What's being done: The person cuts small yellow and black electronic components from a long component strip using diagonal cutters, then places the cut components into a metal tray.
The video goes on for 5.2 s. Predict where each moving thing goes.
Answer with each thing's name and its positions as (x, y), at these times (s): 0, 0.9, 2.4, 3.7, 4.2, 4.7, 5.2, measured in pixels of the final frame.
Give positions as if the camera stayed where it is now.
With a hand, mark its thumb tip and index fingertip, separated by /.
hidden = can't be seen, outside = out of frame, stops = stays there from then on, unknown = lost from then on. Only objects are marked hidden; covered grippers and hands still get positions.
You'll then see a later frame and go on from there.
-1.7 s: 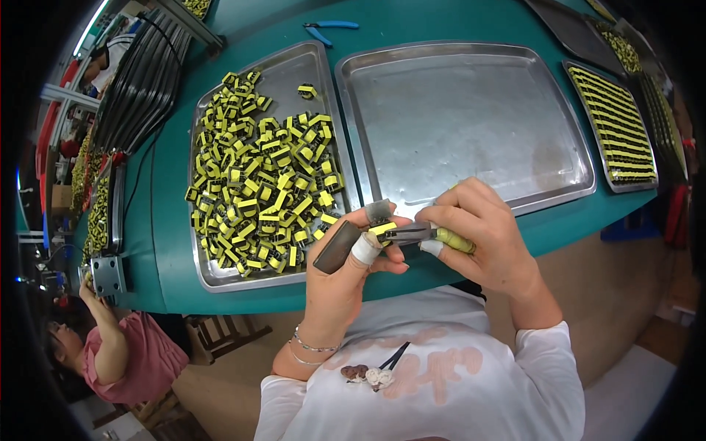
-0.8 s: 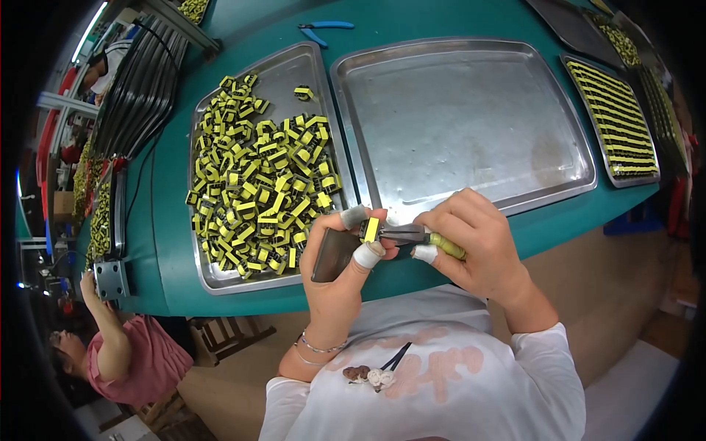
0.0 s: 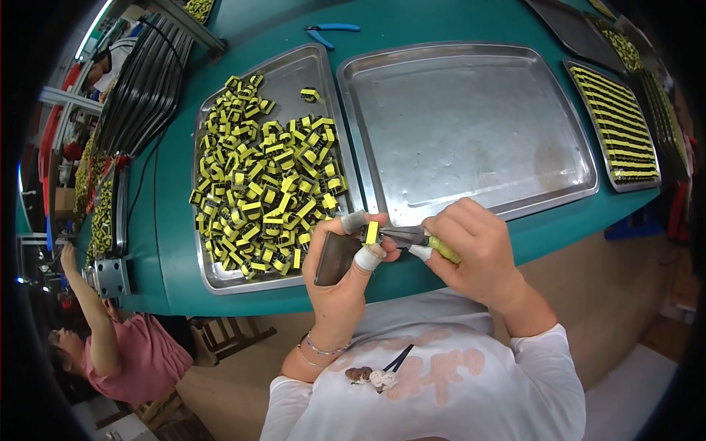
pliers with yellow taped handles: (427, 238) (442, 221) (416, 261) (405, 266) (404, 275) (406, 275) (405, 290)
flat dark gray block: (335, 258) (333, 249) (354, 243) (327, 262) (337, 264) (346, 270) (359, 265)
yellow and black component: (372, 233) (405, 238) (365, 256) (352, 261) (356, 269) (356, 271) (364, 279)
left hand: (377, 243)/(360, 220) (304, 230)/(344, 201) (359, 265)/(371, 200) (252, 263)/(339, 208) (263, 281)/(350, 187) (277, 290)/(352, 181) (288, 254)/(387, 186)
right hand: (433, 252)/(431, 228) (418, 241)/(408, 216) (400, 269)/(379, 245) (373, 269)/(367, 246) (399, 272)/(368, 250) (399, 275)/(370, 255) (401, 275)/(371, 261)

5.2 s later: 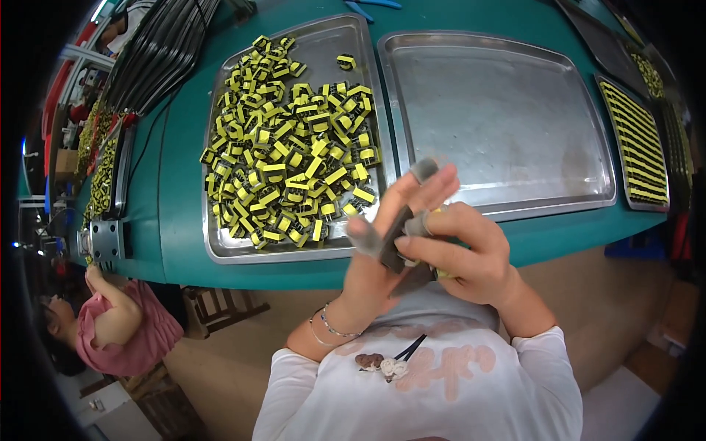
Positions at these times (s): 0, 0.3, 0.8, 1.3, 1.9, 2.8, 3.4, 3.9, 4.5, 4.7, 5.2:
pliers with yellow taped handles: (434, 272) (438, 290) (501, 221) (403, 44) (414, 46) (466, 227) (467, 223) (466, 222) (486, 207) (480, 212) (445, 236)
flat dark gray block: (395, 239) (409, 234) (308, 244) (292, 237) (311, 222) (376, 230) (377, 234) (372, 235) (376, 229) (371, 234) (377, 224)
yellow and black component: (406, 254) (410, 270) (466, 201) (402, 51) (405, 49) stops
yellow and black component: hidden hidden hidden (295, 200) (346, 199) (441, 220) (442, 211) (434, 208) (447, 216) (466, 224) (414, 224)
left hand: (324, 217)/(427, 162) (387, 237)/(419, 184) (335, 208)/(305, 172) (305, 211)/(292, 184) (336, 209)/(346, 169) (417, 229)/(421, 205) (430, 225)/(411, 195) (423, 225)/(406, 193) (411, 209)/(408, 175) (391, 204)/(405, 181) (279, 226)/(373, 135)
right hand: (428, 256)/(405, 237) (429, 268)/(411, 257) (485, 212)/(471, 186) (414, 50)/(405, 35) (422, 55)/(414, 36) (477, 231)/(470, 214) (476, 230)/(470, 210) (469, 234)/(468, 212) (459, 226)/(453, 197) (447, 238)/(438, 210) (422, 243)/(415, 209)

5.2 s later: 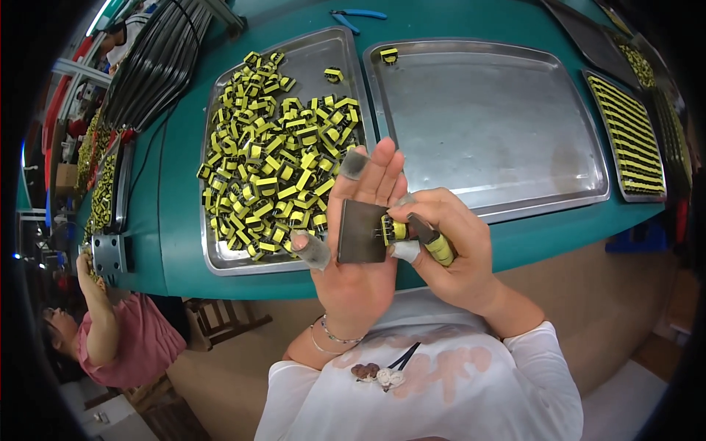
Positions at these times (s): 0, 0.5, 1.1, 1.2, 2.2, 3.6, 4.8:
pliers with yellow taped handles: (431, 240) (426, 242) (439, 285) (450, 279) (407, 50) (450, 242) (452, 239)
flat dark gray block: (362, 232) (371, 236) (354, 256) (349, 249) (310, 238) (362, 245) (360, 255)
yellow and black component: (393, 229) (387, 240) (409, 272) (417, 269) (404, 57) stops
yellow and black component: hidden hidden hidden hidden (314, 197) (411, 244) (405, 233)
left hand: (268, 236)/(356, 146) (304, 265)/(364, 151) (388, 231)/(388, 190) (373, 221)/(371, 184) (318, 206)/(306, 180) (398, 249)/(403, 222) (412, 249)/(386, 214)
right hand: (410, 248)/(399, 215) (415, 255)/(398, 229) (420, 272)/(398, 261) (430, 263)/(410, 250) (411, 58)/(408, 42) (462, 249)/(455, 230) (451, 247)/(451, 230)

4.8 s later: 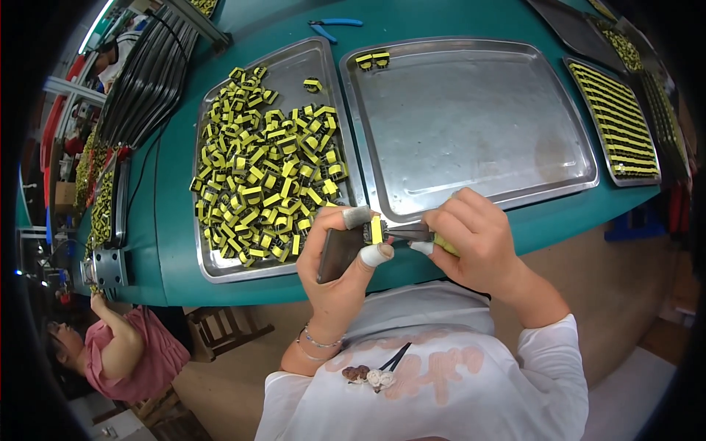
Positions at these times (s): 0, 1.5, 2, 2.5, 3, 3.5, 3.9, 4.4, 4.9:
pliers with yellow taped handles: (432, 235) (402, 252) (401, 261) (410, 294) (421, 64) (402, 49) (431, 176) (431, 224) (440, 227)
flat dark gray block: (339, 254) (344, 247) (348, 242) (324, 234) (305, 227) (275, 242) (300, 236) (335, 239) (348, 244)
yellow and black component: (375, 229) (366, 244) (366, 246) (386, 275) (411, 73) (399, 58) stops
yellow and black component: hidden hidden hidden hidden (305, 196) (296, 201) (338, 215) (375, 217) (386, 229)
left hand: (388, 245)/(363, 214) (268, 270)/(330, 159) (291, 235)/(373, 171) (337, 232)/(357, 191) (302, 208)/(289, 178) (300, 212)/(281, 190) (321, 224)/(333, 189) (363, 227)/(366, 191) (388, 241)/(387, 206)
right hand: (433, 243)/(430, 226) (393, 261)/(371, 230) (400, 263)/(372, 242) (401, 273)/(382, 262) (430, 77)/(417, 55) (407, 57)/(404, 43) (431, 192)/(419, 160) (444, 237)/(432, 215) (448, 237)/(438, 216)

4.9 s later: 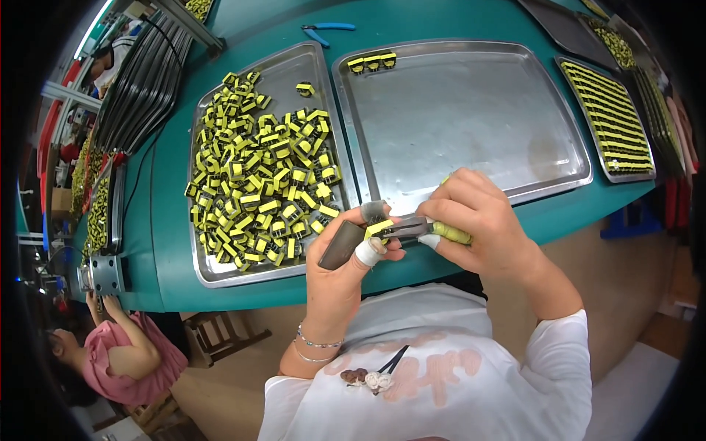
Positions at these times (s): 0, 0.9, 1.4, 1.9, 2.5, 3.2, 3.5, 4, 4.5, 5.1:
pliers with yellow taped handles: (432, 227) (431, 229) (430, 237) (424, 222) (402, 246) (393, 252) (391, 254) (394, 266) (395, 293) (430, 70)
flat dark gray block: (341, 246) (342, 252) (340, 256) (344, 248) (334, 243) (344, 250) (348, 249) (349, 244) (317, 247) (287, 250)
yellow and black component: (378, 230) (376, 228) (371, 232) (392, 232) (365, 238) (359, 250) (360, 252) (360, 255) (395, 153) (419, 78)
left hand: (380, 242)/(379, 207) (390, 243)/(359, 214) (390, 246)/(354, 219) (373, 236)/(365, 217) (256, 252)/(326, 165) (278, 281)/(339, 163) (284, 255)/(344, 167) (282, 229)/(366, 173) (351, 241)/(378, 194) (286, 224)/(297, 200)
right hand: (441, 237)/(430, 216) (437, 242)/(435, 221) (434, 246)/(432, 227) (403, 250)/(386, 222) (387, 255)/(367, 220) (392, 262)/(366, 238) (393, 265)/(368, 240) (394, 258)/(370, 243) (397, 278)/(376, 265) (440, 82)/(427, 62)

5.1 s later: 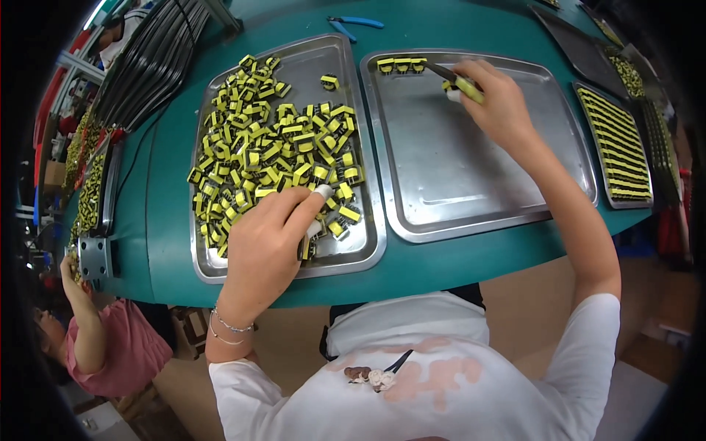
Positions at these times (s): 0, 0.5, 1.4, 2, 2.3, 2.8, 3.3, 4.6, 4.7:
pliers with yellow taped handles: (459, 80) (429, 58) (442, 221) (439, 235) (441, 241) (443, 233) (447, 230) (441, 222) (440, 221)
flat dark gray block: (301, 249) (303, 245) (336, 233) (354, 244) (356, 246) (352, 248) (357, 252) (357, 244) (357, 245)
yellow and black component: (449, 87) (430, 67) (439, 65) stops
yellow and black component: hidden (313, 214) (382, 217) (394, 231) (399, 237) (392, 229) (393, 225) (403, 231) (404, 234)
left hand: (302, 222)/(317, 197) (298, 222)/(309, 196) (368, 221)/(378, 194) (387, 230)/(395, 212) (389, 236)/(398, 217) (394, 243)/(385, 215) (399, 235)/(382, 209) (383, 224)/(386, 199) (383, 224)/(388, 202)
right hand: (467, 93)/(458, 71) (437, 65)/(431, 51) (451, 235)/(434, 209) (452, 241)/(437, 219) (452, 242)/(438, 223) (446, 243)/(439, 218) (449, 240)/(445, 218) (426, 243)/(413, 214) (420, 245)/(405, 219)

